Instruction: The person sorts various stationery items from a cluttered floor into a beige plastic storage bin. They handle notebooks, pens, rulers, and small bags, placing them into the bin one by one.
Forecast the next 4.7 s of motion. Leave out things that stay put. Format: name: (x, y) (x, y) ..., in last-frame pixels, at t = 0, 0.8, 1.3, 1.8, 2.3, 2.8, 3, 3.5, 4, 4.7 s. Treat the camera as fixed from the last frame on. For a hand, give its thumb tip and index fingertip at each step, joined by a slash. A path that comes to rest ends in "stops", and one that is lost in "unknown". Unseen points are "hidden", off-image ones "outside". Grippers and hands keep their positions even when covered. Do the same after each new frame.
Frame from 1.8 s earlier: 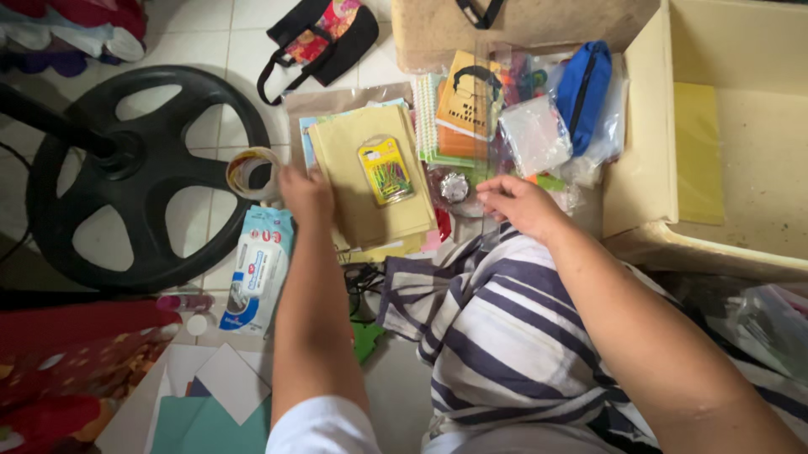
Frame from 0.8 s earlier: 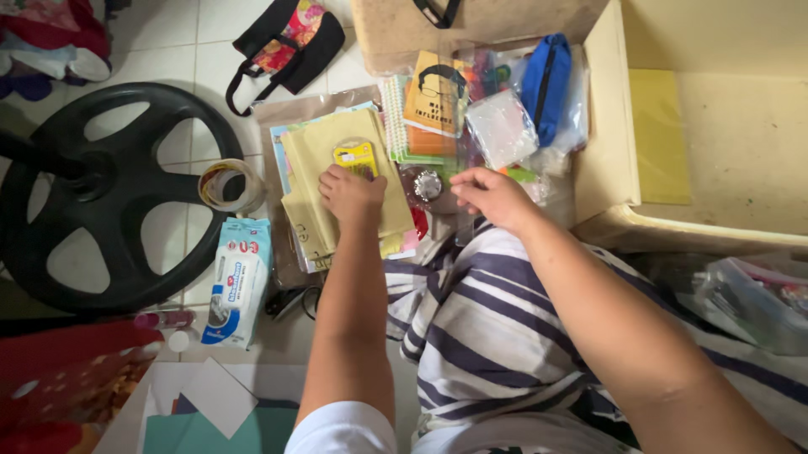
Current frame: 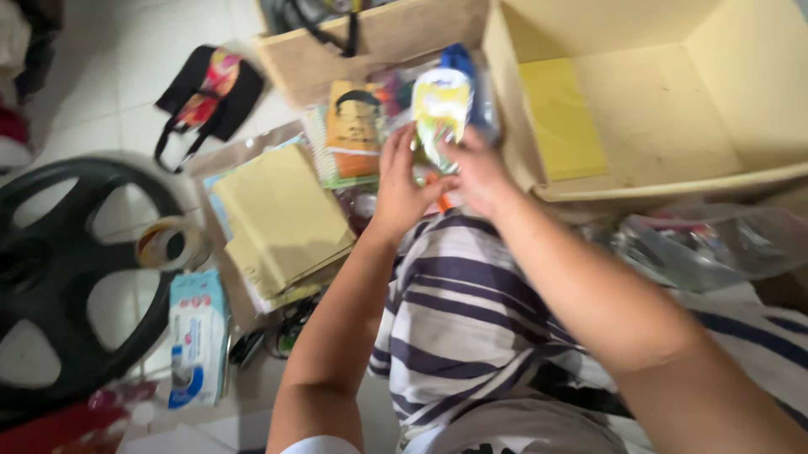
yellow pack of paper clips: (442, 113) outside (661, 144) outside outside outside stops
small round silver object: (365, 204) (348, 202) (334, 200) (761, 138) outside outside outside hidden hidden hidden
clear bag with pink sticky notes: (404, 145) (404, 145) (404, 145) (404, 145) (404, 145) (404, 145) (404, 145) (404, 145) (436, 148) (525, 158)
left hand: (452, 185)/(412, 127) (337, 198)/(332, 191) (362, 188)/(337, 178) (772, 164)/(788, 89) outside outside outside (700, 137)/(697, 119) (451, 172)/(409, 114) (544, 167)/(540, 111)
right hand: (440, 139)/(436, 125) outside (684, 174)/(691, 146) outside outside outside outside (728, 133)/(725, 119) (566, 162)/(570, 152) (553, 142)/(557, 119)

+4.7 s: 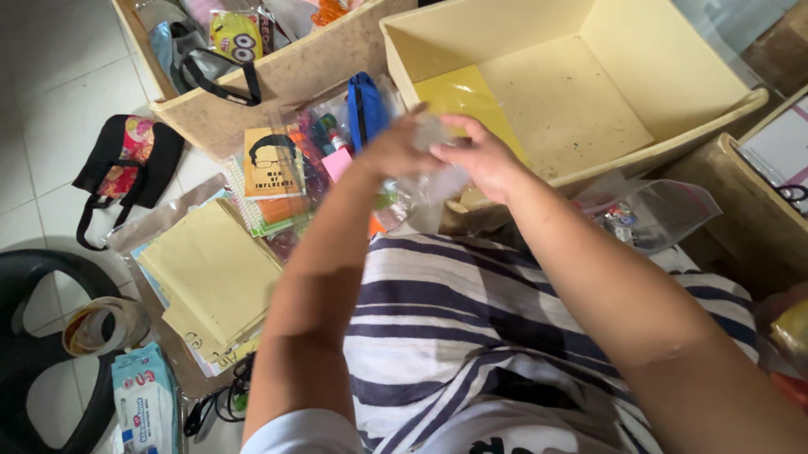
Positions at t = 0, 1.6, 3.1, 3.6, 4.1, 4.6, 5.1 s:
clear bag with pink sticky notes: (429, 164) outside hidden hidden hidden hidden hidden
bundle of orange and pink rulers: (322, 170) (322, 170) (322, 170) (322, 170) (322, 170) (348, 177) (320, 156)
left hand: (444, 170)/(433, 116) (670, 114)/(670, 97) (676, 98)/(678, 91) (373, 141)/(341, 126) (334, 167)/(282, 150) (345, 176)/(295, 159) (327, 166)/(310, 155)
right hand: (444, 146)/(446, 121) outside outside (481, 153)/(480, 138) (467, 163)/(466, 152) (466, 161)/(464, 152) (473, 157)/(469, 150)

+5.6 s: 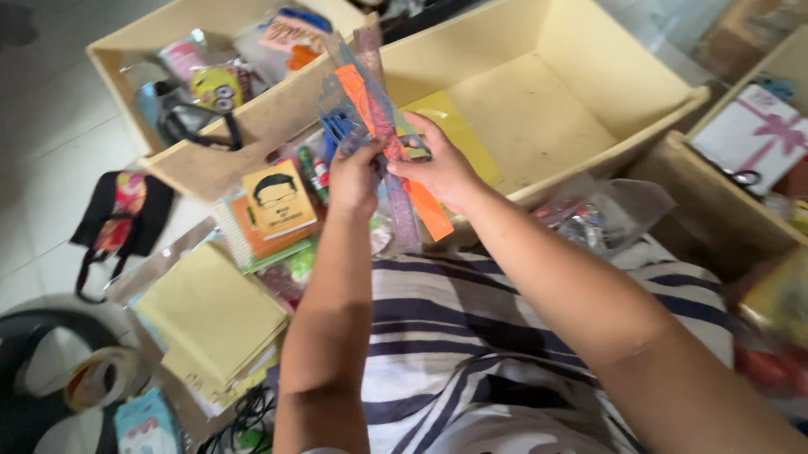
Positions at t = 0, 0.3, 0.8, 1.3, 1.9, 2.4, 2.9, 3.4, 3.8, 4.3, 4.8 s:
bundle of orange and pink rulers: (389, 145) (436, 136) (425, 129) (448, 117) (506, 120) (577, 96) (546, 94) stops
teal stencil ruler: (343, 116) (389, 104) (406, 92) (411, 102) (448, 103) (542, 102) (517, 90) stops
long clear ruler: hidden hidden hidden hidden hidden hidden hidden hidden hidden (326, 119) (539, 49)
left hand: (374, 144)/(369, 130) (416, 128)/(426, 118) (416, 120)/(422, 109) (438, 119)/(439, 105) (471, 119)/(476, 99) (469, 142)/(465, 137) (482, 140)/(477, 133) (341, 171)/(340, 173) (333, 246)/(328, 248) (324, 218)/(331, 215) (532, 121)/(522, 114)
right hand: (397, 168)/(412, 115) (430, 196)/(467, 110) (452, 197)/(481, 117) (474, 183)/(505, 109) (511, 136)/(512, 110) (573, 104)/(576, 98) (574, 82)/(586, 60) (495, 155)/(487, 141) (461, 171)/(454, 155) (475, 149)/(472, 135) (560, 116)/(566, 98)

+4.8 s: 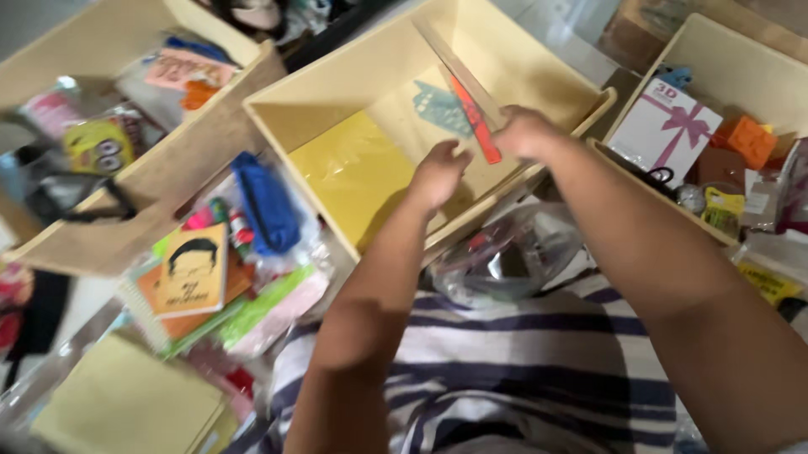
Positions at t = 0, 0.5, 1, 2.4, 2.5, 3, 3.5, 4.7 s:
bundle of orange and pink rulers: (472, 116) (472, 116) (472, 116) (472, 116) (472, 116) (485, 112) (483, 127) (480, 131)
teal stencil ruler: (441, 108) (441, 108) (441, 108) (441, 108) (441, 108) (454, 108) (469, 111) (497, 64)
long clear ruler: (460, 73) (505, 86) (507, 89) hidden hidden hidden hidden hidden
left hand: (464, 154)/(453, 143) (452, 197)/(443, 189) (459, 196)/(453, 186) (457, 215)/(448, 206) (456, 218)/(449, 210) (464, 223)/(453, 216) (462, 214)/(451, 209) (461, 216)/(453, 205)
right hand: (493, 141)/(496, 119) (530, 124)/(533, 105) (522, 109)/(523, 95) (512, 174)/(510, 167) (510, 162)/(512, 157) (467, 135)/(496, 95) (485, 119)/(494, 117) (519, 80)/(515, 65)

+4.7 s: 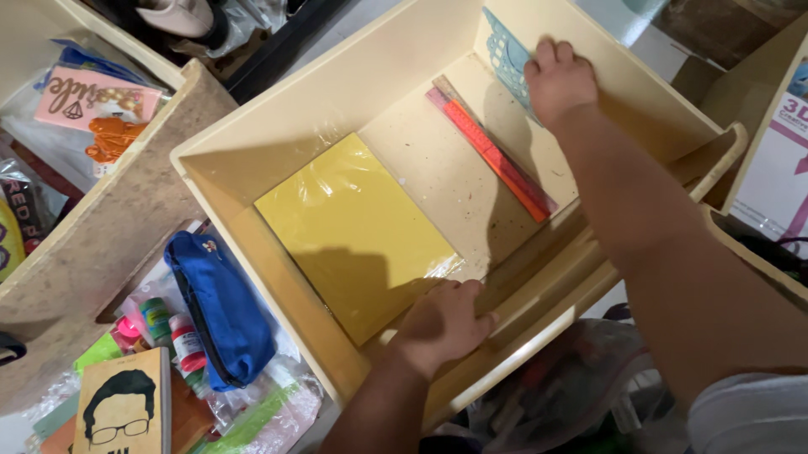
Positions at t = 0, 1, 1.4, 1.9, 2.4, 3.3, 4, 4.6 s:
bundle of orange and pink rulers: (492, 154) (513, 103) (516, 103) (554, 115) stops
teal stencil ruler: (510, 63) (527, 58) stops
left hand: (494, 317)/(477, 289) (495, 317)/(478, 288) (477, 278)/(457, 253) (448, 237)/(433, 214) (733, 268)/(717, 232) outside outside outside
right hand: (543, 86)/(537, 65) (531, 121)/(528, 111) (532, 139)/(533, 127) (558, 167)/(540, 139) outside outside outside unknown

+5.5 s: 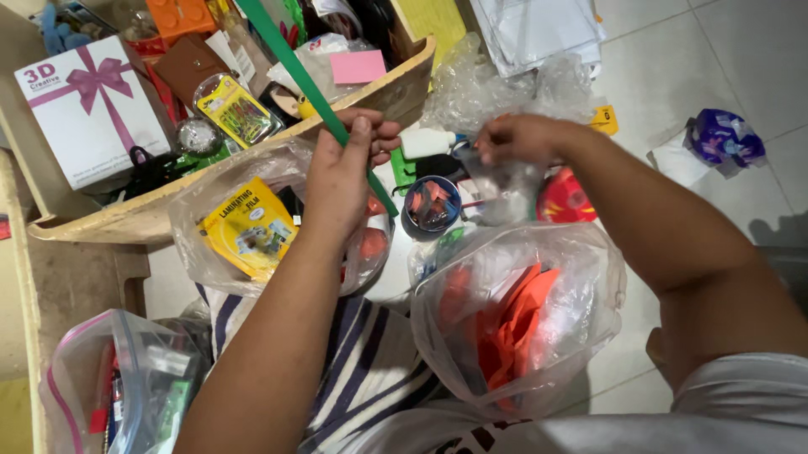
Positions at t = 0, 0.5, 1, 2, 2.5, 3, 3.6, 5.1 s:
thin green stick: (318, 101) (346, 74) (82, 124) (44, 310) outside (139, 273) (151, 269) hidden
clear triangular set square: (495, 177) (458, 59) (225, 120) outside outside outside outside outside
left hand: (361, 120)/(374, 118) (384, 89)/(394, 70) (52, 80)/(56, 59) (38, 306)/(29, 304) (35, 301)/(22, 295) (140, 298)/(133, 283) (133, 288)/(131, 293) outside
right hand: (489, 159)/(485, 152) outside/(442, 5) unknown

